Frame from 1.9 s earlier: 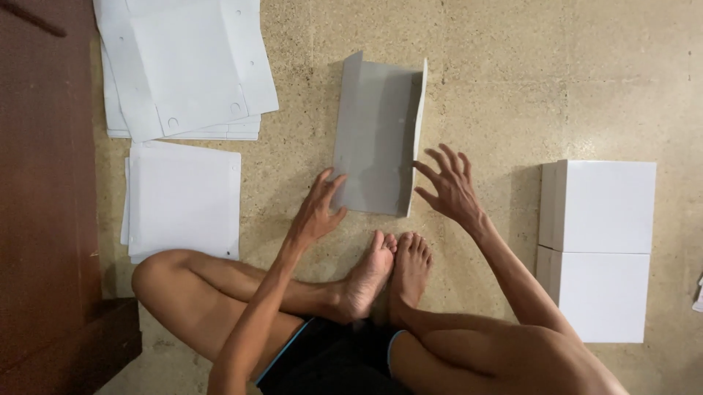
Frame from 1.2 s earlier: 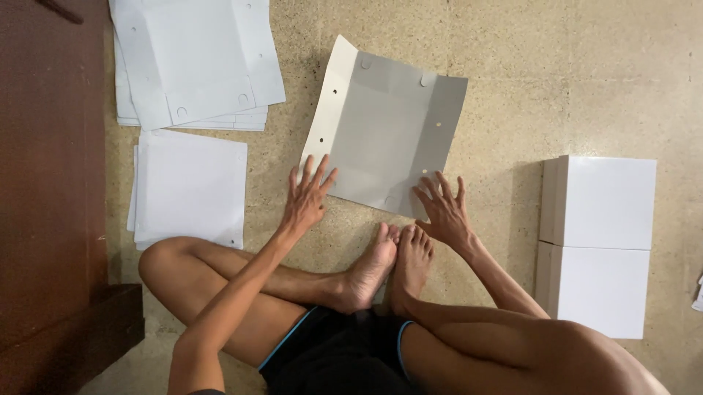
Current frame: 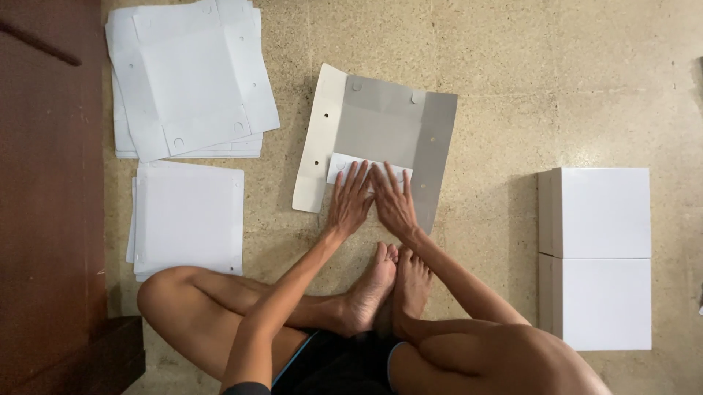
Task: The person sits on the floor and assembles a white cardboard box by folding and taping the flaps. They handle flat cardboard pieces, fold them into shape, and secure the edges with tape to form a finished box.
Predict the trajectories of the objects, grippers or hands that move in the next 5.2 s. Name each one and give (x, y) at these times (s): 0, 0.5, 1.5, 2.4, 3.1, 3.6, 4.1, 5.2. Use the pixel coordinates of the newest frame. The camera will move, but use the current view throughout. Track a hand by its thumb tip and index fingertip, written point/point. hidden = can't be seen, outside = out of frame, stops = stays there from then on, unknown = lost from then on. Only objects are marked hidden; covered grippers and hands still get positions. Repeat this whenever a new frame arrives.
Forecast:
left hand: (375, 195)/(373, 170) (368, 194)/(373, 168) (376, 216)/(371, 190) (432, 302)/(423, 299) unknown
right hand: (376, 192)/(373, 169) (385, 220)/(389, 185) (389, 225)/(390, 190) (390, 215)/(388, 193) (399, 128)/(400, 100) (398, 112)/(397, 84) (409, 107)/(403, 78) (373, 135)/(372, 111)

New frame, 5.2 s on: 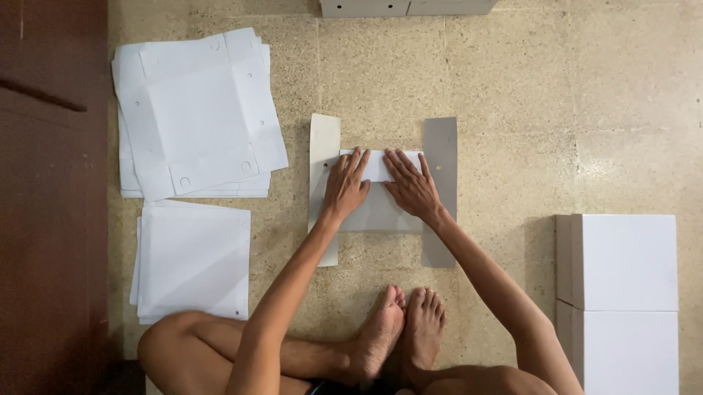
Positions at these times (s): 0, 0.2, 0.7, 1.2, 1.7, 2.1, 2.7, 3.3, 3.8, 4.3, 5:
grey and white cardboard box blank: (381, 191) (381, 192) (382, 197) (383, 198) (382, 200) (382, 199) (398, 199) (397, 207) (382, 201) (380, 206) (372, 229)
left hand: (367, 181)/(369, 154) (371, 181)/(373, 153) (379, 183)/(375, 157) (381, 185)/(377, 158) (380, 188)/(381, 160) (380, 188)/(381, 160) (422, 277)/(420, 248) (388, 287)/(373, 267) (355, 278)/(324, 255) (363, 281)/(355, 263) (337, 265)/(332, 264)
right hand: (384, 182)/(383, 156) (389, 184)/(391, 158) (380, 182)/(388, 158) (378, 184)/(386, 161) (384, 178)/(389, 163) (384, 176)/(392, 162) (405, 190)/(431, 170) (438, 173)/(441, 178) (455, 236)/(474, 222) (434, 268)/(447, 249) (429, 253)/(434, 258)

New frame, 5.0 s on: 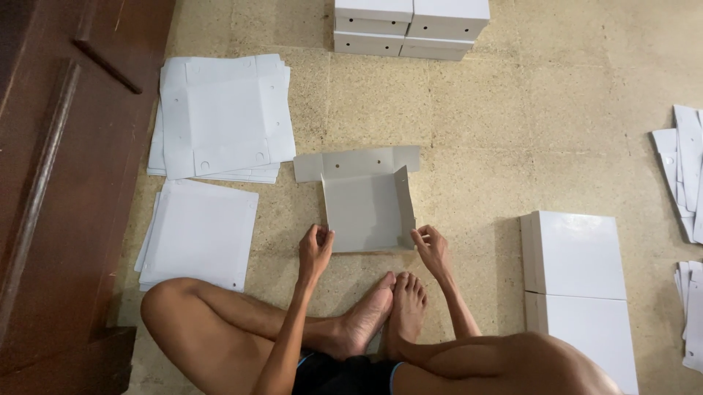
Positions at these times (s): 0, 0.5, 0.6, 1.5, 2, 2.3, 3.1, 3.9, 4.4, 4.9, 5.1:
grey and white cardboard box blank: (365, 206) (369, 220) (369, 220) (368, 216) (370, 212) (371, 211) (371, 211) (371, 210) (372, 210) stops
left hand: (333, 232)/(329, 235) (332, 249)/(329, 239) (333, 250)/(329, 238) (337, 244)/(331, 227) (335, 241)/(327, 238) (335, 248)/(331, 242) (324, 246)/(323, 241) (334, 244)/(326, 240) (334, 243)/(327, 237) (332, 238)/(326, 231) (333, 235)/(327, 228)
right hand: (413, 230)/(417, 237) (408, 246)/(412, 245) (408, 248)/(409, 240) (354, 255)/(362, 232) (340, 261)/(339, 248) (340, 258)/(339, 247) (342, 258)/(337, 246) (343, 258)/(336, 246) (343, 256)/(336, 246) (347, 249)/(341, 240) (351, 246)/(344, 236)

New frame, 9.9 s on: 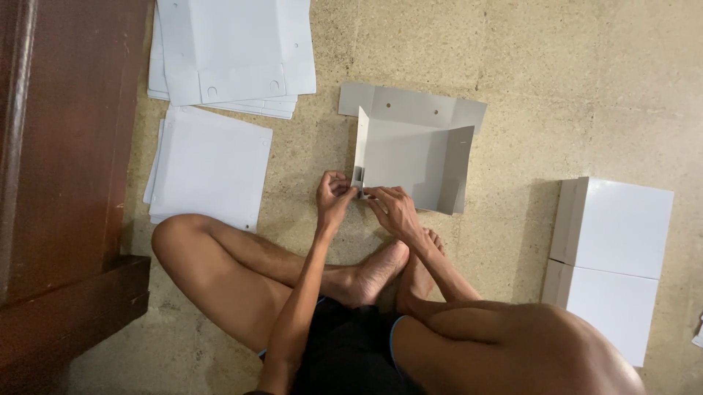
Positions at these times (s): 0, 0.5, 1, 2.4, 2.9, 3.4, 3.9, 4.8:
grey and white cardboard box blank: (406, 154) (410, 152) (410, 154) (409, 160) (411, 159) (412, 159) (410, 159) (390, 167)
left hand: (356, 188)/(346, 178) (358, 186)/(353, 181) (359, 188)/(356, 182) (374, 193)/(354, 166) (361, 199)/(364, 159) (363, 197)/(363, 161) (362, 199)/(364, 164) (408, 227)/(400, 194)
right hand: (368, 200)/(363, 190) (369, 200)/(362, 189) (370, 198)/(362, 189) (382, 219)/(380, 199) (398, 205)/(393, 204) (386, 203)/(380, 201) (426, 209)/(419, 208) (435, 214)/(439, 202)

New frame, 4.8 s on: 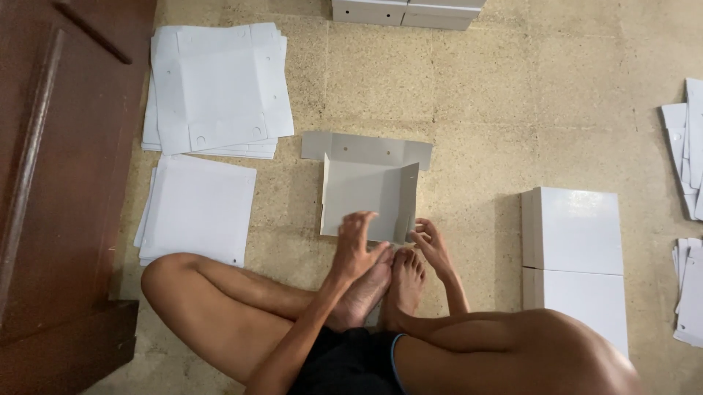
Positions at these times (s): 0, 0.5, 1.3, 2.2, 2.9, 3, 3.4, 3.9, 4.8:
left hand: (384, 243)/(374, 214) (398, 244)/(396, 225) (397, 242)/(395, 231) (395, 244)/(393, 233) (399, 243)/(391, 234) (397, 243)/(390, 233) (386, 247)/(384, 239) (350, 236)/(363, 225) (359, 227)/(361, 229)
right hand: (411, 232)/(413, 221) (400, 233)/(402, 225) (395, 234)/(399, 225) (393, 234)/(398, 225) (396, 230)/(395, 227) (393, 231)/(394, 227) (388, 235)/(390, 227) (389, 228)/(382, 228) (389, 229)/(386, 224)

